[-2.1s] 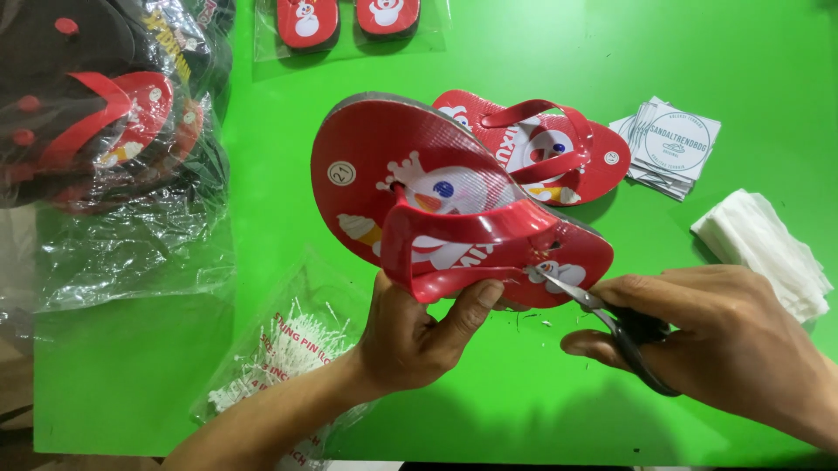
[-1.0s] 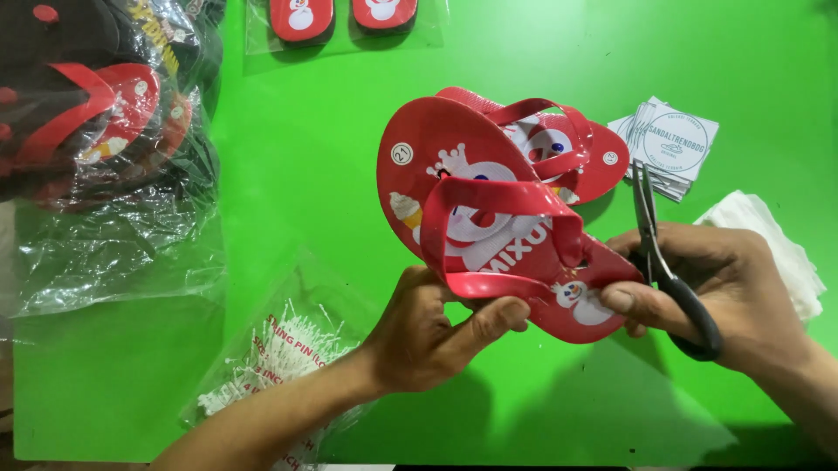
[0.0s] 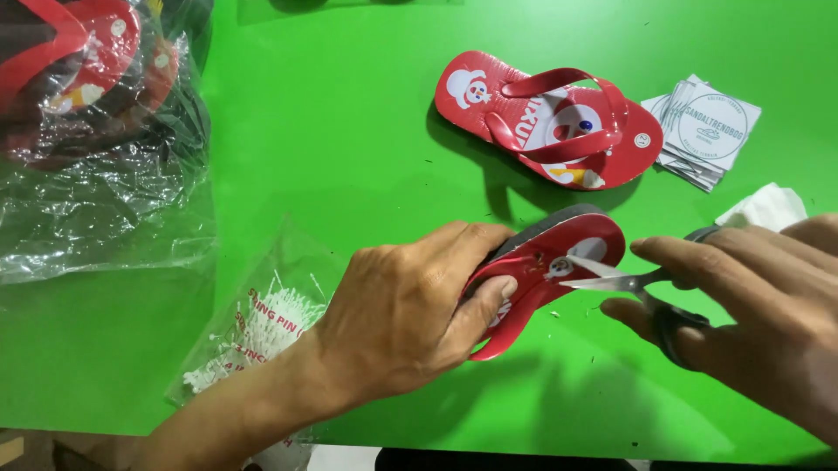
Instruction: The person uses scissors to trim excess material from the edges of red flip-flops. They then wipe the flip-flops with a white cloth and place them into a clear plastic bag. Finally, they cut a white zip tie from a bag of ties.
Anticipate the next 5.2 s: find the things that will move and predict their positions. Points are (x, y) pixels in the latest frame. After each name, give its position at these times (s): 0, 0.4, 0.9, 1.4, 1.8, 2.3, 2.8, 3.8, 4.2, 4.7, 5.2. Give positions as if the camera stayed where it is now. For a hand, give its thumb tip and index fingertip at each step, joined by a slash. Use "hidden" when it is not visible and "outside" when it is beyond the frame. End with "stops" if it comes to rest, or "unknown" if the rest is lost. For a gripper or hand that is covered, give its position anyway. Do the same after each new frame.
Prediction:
red cartoon flip-flop: (513, 277) (513, 280) (507, 293) (510, 294) (514, 299) (511, 311) (517, 316) (516, 321) (520, 323) (513, 335) (518, 334)
black-handled scissors: (644, 285) (619, 294) (604, 301) (604, 301) (599, 306) (614, 315) (603, 324) (609, 325) (617, 324) (613, 320) (619, 326)
left hand: (507, 284)/(507, 245) (507, 293)/(500, 267) (501, 303)/(485, 290) (500, 303)/(482, 291) (509, 312)/(489, 299) (513, 313)/(502, 302) (517, 318)/(508, 299) (511, 322)/(496, 312) (517, 324)/(502, 313) (516, 326)/(511, 304) (517, 322)/(509, 310)
right hand: (608, 310)/(641, 248) (610, 294)/(631, 262) (608, 303)/(611, 266) (609, 302)/(612, 268) (624, 319)/(601, 259) (605, 334)/(625, 288) (593, 342)/(650, 319) (598, 336)/(660, 324) (600, 353)/(659, 319) (595, 342)/(657, 315) (600, 367)/(646, 317)

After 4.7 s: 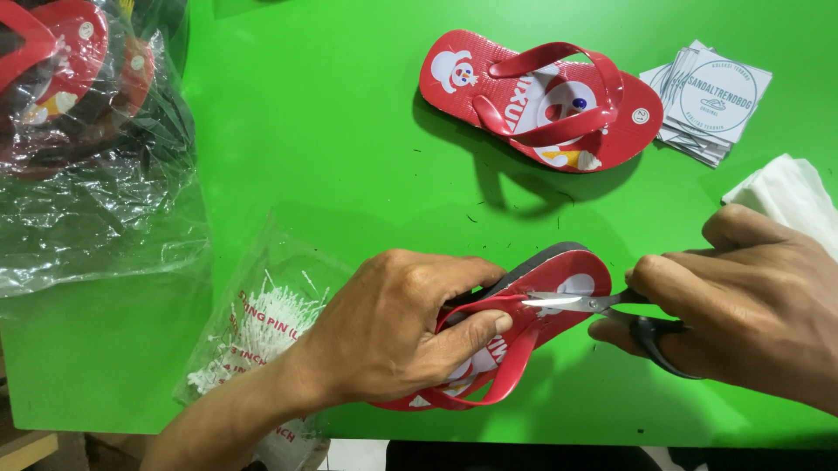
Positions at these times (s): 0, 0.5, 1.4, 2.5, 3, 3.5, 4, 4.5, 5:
left hand: (506, 318)/(502, 295) (507, 315)/(500, 301) (508, 318)/(502, 297) (505, 319)/(497, 299) (507, 321)/(497, 309) (505, 321)/(500, 304) (507, 325)/(502, 306) (507, 323)/(502, 304) (505, 320)/(489, 313)
right hand: (594, 330)/(659, 300) (602, 355)/(649, 302) (599, 352)/(656, 303) (613, 328)/(673, 313) (606, 335)/(669, 314) (600, 334)/(671, 312) (602, 358)/(656, 314) (602, 343)/(669, 314) (602, 331)/(672, 319)

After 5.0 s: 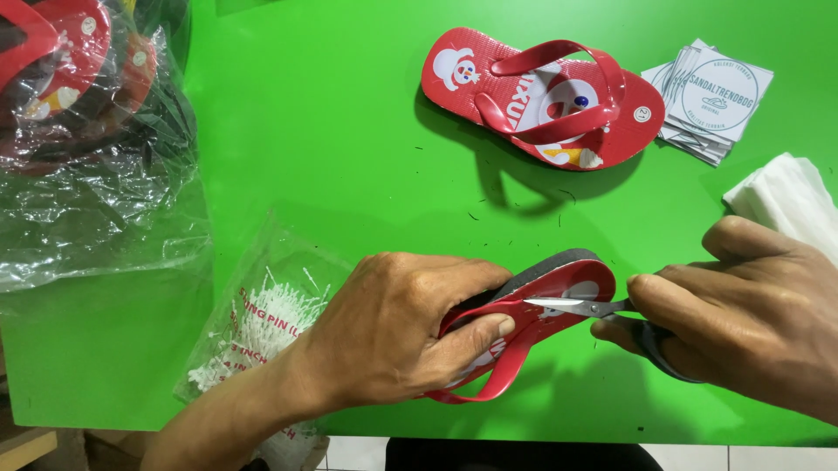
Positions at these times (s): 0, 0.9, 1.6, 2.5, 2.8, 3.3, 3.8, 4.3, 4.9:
red cartoon flip-flop: (513, 322) (514, 321) (510, 307) (518, 302) (535, 276) (539, 257) (527, 144) (415, 155) (423, 161)
black-handled scissors: (613, 310) (615, 309) (616, 303) (679, 257) (682, 242) (718, 232) (736, 215) (627, 246) (633, 255)
left hand: (506, 318)/(490, 311) (505, 317)/(502, 296) (505, 309)/(499, 281) (514, 307)/(512, 271) (536, 271)/(535, 225) (543, 287)/(532, 286) (527, 315)/(509, 202) (494, 249)/(488, 201) (498, 250)/(493, 219)
right hand: (602, 330)/(672, 317) (604, 338)/(666, 310) (598, 330)/(675, 307) (620, 290)/(623, 203) (606, 281)/(621, 238) (628, 269)/(641, 223) (656, 256)/(659, 208) (581, 293)/(602, 211) (582, 287)/(613, 227)

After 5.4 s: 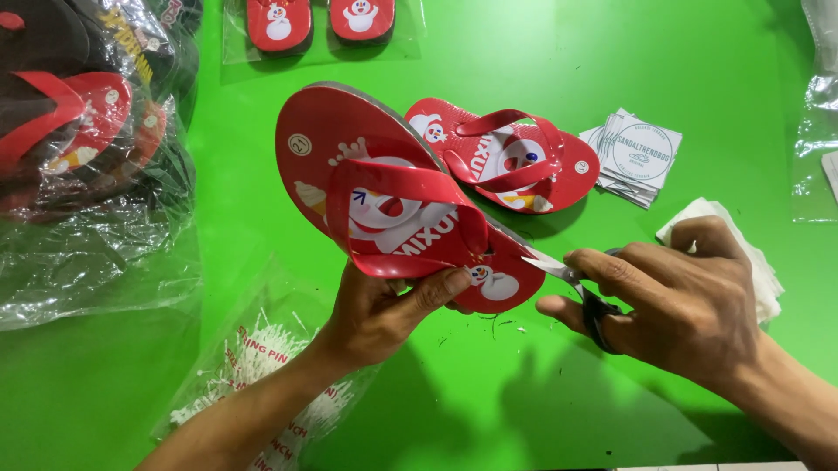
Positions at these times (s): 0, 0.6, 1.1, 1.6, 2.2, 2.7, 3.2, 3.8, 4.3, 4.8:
red cartoon flip-flop: (406, 209) (404, 211) (393, 217) (391, 219) (402, 223) (422, 225) (425, 226) (429, 223) (393, 171) (364, 152)
black-handled scissors: (583, 288) (585, 292) (589, 296) (589, 295) (584, 290) (582, 293) (583, 293) (584, 290) (584, 440) hidden
left hand: (467, 283)/(467, 253) (465, 283)/(468, 257) (461, 287)/(460, 244) (461, 289)/(463, 247) (470, 290)/(472, 247) (479, 298)/(483, 256) (478, 299)/(482, 265) (481, 299)/(484, 268) (443, 235)/(449, 222) (403, 196)/(399, 222)
right hand: (536, 304)/(577, 270) (543, 314)/(584, 281) (548, 317)/(591, 286) (549, 307)/(600, 286) (542, 324)/(586, 280) (547, 302)/(590, 278) (546, 311)/(591, 285) (554, 305)/(587, 279) outside/(505, 405) outside

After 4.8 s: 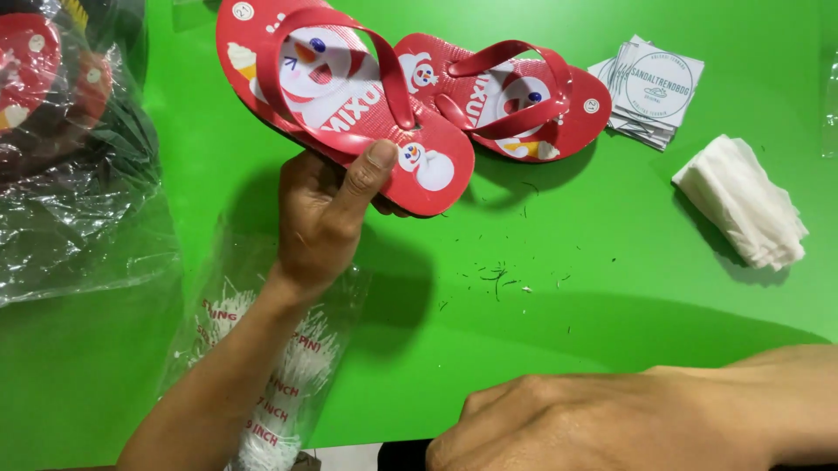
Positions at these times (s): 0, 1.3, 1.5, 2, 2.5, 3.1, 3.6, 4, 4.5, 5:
red cartoon flip-flop: (340, 98) (260, 75) stops
red cartoon flip-flop: (504, 99) (517, 46) (495, 86) (388, 52) (403, 50) (413, 49) (431, 54) (384, 25) (451, 64) (426, 161)
black-handled scissors: hidden (496, 165) (489, 164) (557, 188) (580, 209) (566, 221) stops
folded white cloth: (740, 201) (740, 201) (740, 201) (740, 201) (740, 201) (740, 201) (750, 90) (406, 152) (622, 64) (565, 110)
left hand: (389, 148)/(387, 179) (382, 149)/(312, 52) (420, 163)/(350, 60) (333, 125)/(326, 100) (355, 132)/(343, 108) (370, 136)/(352, 105) (412, 181)/(395, 110) (371, 154)/(360, 79) (413, 188)/(404, 139) (415, 183)/(419, 145)
right hand: outside (552, 79)/(557, 93) (546, 106)/(536, 96) (632, 207)/(621, 134) (653, 218)/(640, 153) (732, 255)/(763, 127) (768, 109)/(804, 61) (420, 181)/(405, 158) (645, 59)/(662, 28) (572, 117)/(587, 69)

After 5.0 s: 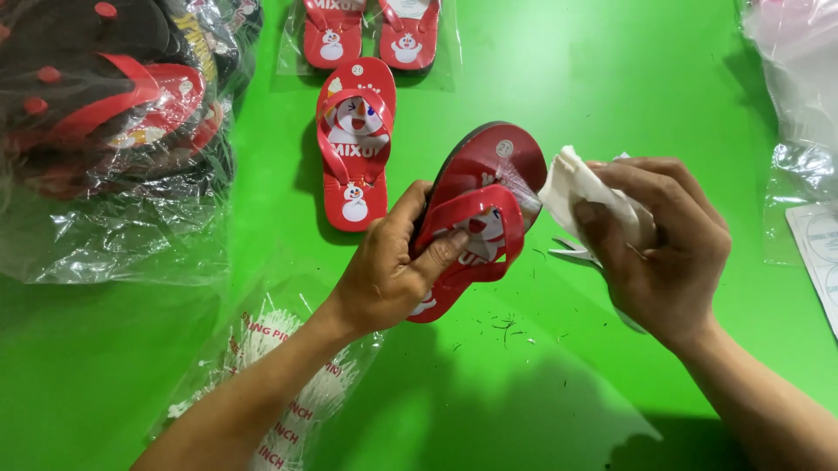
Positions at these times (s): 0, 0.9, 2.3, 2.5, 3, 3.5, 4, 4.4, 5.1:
red cartoon flip-flop: (355, 144) (355, 144) (357, 146) (363, 143) (354, 133) (382, 217) (400, 243) (407, 237) (409, 243)
red cartoon flip-flop: (474, 220) (494, 243) (497, 130) stops
folded white cloth: (583, 199) (569, 215) (562, 79) (450, 127) (356, 167) (494, 185) (538, 222) (465, 254) (478, 213)
left hand: (467, 234)/(468, 207) (454, 276)/(472, 243) (342, 148)/(306, 122) (344, 142)/(322, 134) (327, 126)/(330, 112) (341, 212)/(344, 190) (387, 266)/(357, 218) (421, 286)/(370, 215) (359, 270)/(423, 204)
right hand: (587, 204)/(599, 174) (587, 235)/(576, 217) (557, 86)/(605, 21) (482, 120)/(481, 81) (390, 174)/(377, 139) (542, 170)/(540, 135) (572, 209)/(554, 188) (439, 257)/(453, 197) (471, 207)/(448, 172)

